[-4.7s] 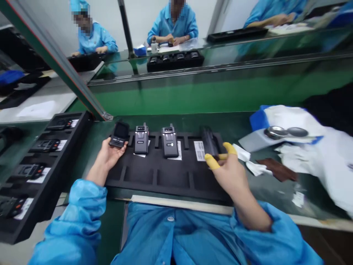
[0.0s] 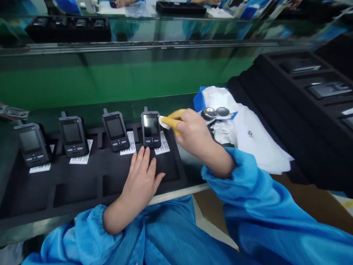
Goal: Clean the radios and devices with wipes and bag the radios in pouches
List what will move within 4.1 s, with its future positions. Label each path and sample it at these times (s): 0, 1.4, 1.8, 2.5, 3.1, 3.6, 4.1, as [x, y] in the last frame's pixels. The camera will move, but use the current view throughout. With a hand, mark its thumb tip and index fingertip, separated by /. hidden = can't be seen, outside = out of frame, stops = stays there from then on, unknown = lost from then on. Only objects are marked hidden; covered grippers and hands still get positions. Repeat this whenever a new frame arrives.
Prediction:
small white wipe: [163, 121] [149, 128] [219, 98] [150, 117] [108, 123] [105, 121] [113, 118]
left hand: [162, 170]/[155, 158] [161, 170]/[158, 157] [160, 170]/[159, 158] [140, 171]/[134, 155] stops
right hand: [174, 124]/[163, 122] [151, 130]/[151, 134] [218, 108]/[208, 104] [162, 118]/[151, 120] [114, 129]/[115, 131] [111, 130]/[115, 130] [117, 118]/[120, 123]

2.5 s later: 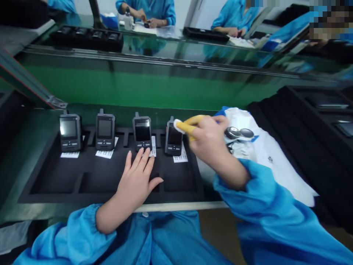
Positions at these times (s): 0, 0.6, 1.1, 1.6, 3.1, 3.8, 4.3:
small white wipe: [178, 125] [136, 124] [134, 122] [141, 121] [117, 128] [97, 130] [109, 120]
left hand: [160, 175]/[154, 158] [159, 175]/[152, 157] [159, 174]/[152, 157] [159, 174]/[152, 157] [106, 165]/[109, 156] [108, 165]/[112, 156] [108, 165]/[111, 158]
right hand: [190, 128]/[177, 128] [142, 131]/[140, 132] [140, 130]/[140, 132] [146, 121]/[145, 126] [127, 131]/[121, 133] [101, 133]/[106, 137] [112, 123]/[114, 126]

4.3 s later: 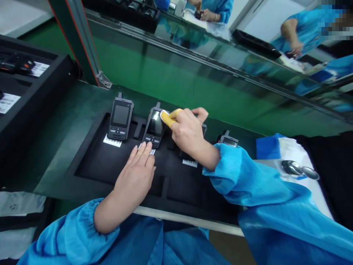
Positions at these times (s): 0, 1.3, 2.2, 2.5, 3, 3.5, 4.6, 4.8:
small white wipe: [164, 115] [152, 108] [162, 122] [154, 143] [129, 102] [122, 108] [130, 133] [125, 135]
left hand: [152, 164]/[153, 156] [150, 163]/[152, 156] [152, 164]/[153, 158] [150, 163]/[153, 160] [120, 156]/[126, 149] [120, 156]/[128, 150] [116, 157]/[125, 152] [103, 158]/[114, 153]
right hand: [168, 119]/[163, 123] [161, 109]/[160, 120] [168, 131]/[158, 130] [160, 149]/[154, 149] [133, 107]/[128, 113] [116, 115]/[123, 122] [126, 139]/[128, 141] [125, 135]/[124, 138]

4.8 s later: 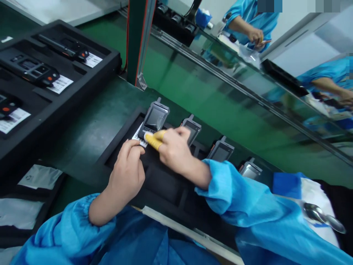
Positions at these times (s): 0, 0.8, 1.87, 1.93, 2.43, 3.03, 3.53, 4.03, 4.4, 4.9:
black handheld radio: [250, 171] [250, 171] [250, 171] [250, 171] [250, 171] [250, 171] [250, 171] [250, 171] [238, 171] [270, 183]
small white wipe: [147, 135] [133, 142] [262, 228] [259, 226] [265, 233] stops
white translucent pouch: hidden hidden outside outside [340, 261] outside outside [291, 257] [285, 256] hidden
left hand: [135, 155]/[146, 153] [128, 156]/[137, 151] [228, 220]/[240, 223] [227, 217]/[237, 219] [215, 207]/[222, 207] outside/[289, 237] outside/[312, 242] [309, 233]/[261, 204] [296, 232]/[247, 206] unknown
right hand: [157, 138]/[152, 139] [139, 143]/[140, 146] [294, 264]/[280, 247] [300, 263]/[287, 245] [339, 239]/[340, 241] outside [335, 257]/[297, 218] [286, 230]/[270, 219] [271, 155]/[261, 152] [330, 176]/[307, 163]

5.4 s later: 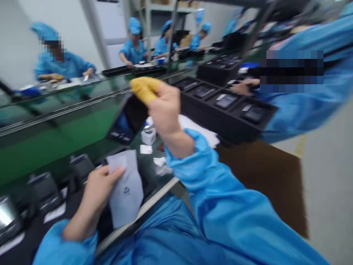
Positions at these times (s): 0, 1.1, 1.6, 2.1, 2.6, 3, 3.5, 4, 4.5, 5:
black handheld radio: [128, 120] [123, 160] [118, 164] [114, 168] [123, 180] [127, 180] stops
white translucent pouch: hidden [122, 186] [115, 172] [109, 160] [121, 174] stops
white translucent pouch: [201, 132] [201, 132] [201, 132] [201, 132] [201, 132] [201, 132] [201, 132] [188, 133] [181, 126] [165, 110]
right hand: [130, 82]/[122, 79] [107, 135]/[104, 136] [126, 133]/[125, 113] [118, 187]/[116, 158] [133, 179]/[128, 161] [197, 122]/[199, 112] [183, 125]/[185, 125] [185, 124]/[187, 123] unknown

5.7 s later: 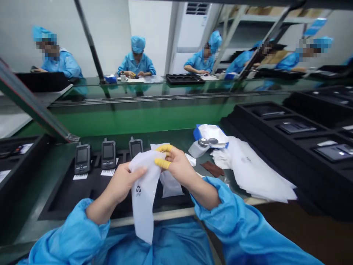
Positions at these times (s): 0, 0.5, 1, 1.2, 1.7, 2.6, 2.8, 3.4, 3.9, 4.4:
black handheld radio: [136, 149] [138, 149] [147, 131] [145, 133] [147, 143] [151, 147] [151, 145] [151, 155] [150, 150] [134, 161]
white translucent pouch: [143, 191] [130, 191] [127, 193] [132, 191] [136, 194] [145, 193] [145, 188] [147, 187] [146, 180] [138, 155]
left hand: [150, 166]/[150, 168] [127, 167]/[127, 171] [133, 170]/[129, 168] [138, 168]/[134, 166] [140, 167]/[137, 170] [143, 164]/[143, 168] [145, 162]/[146, 162] [144, 157]/[145, 152] [138, 151]/[144, 148] [119, 130]/[136, 133]
right hand: [151, 163]/[153, 152] [131, 135]/[133, 137] [147, 110]/[146, 112] [151, 99]/[151, 107] [150, 118]/[153, 120] [154, 120]/[153, 124] [154, 121]/[153, 125] [147, 125]/[148, 130] [145, 128]/[148, 132] [163, 130]/[157, 121]

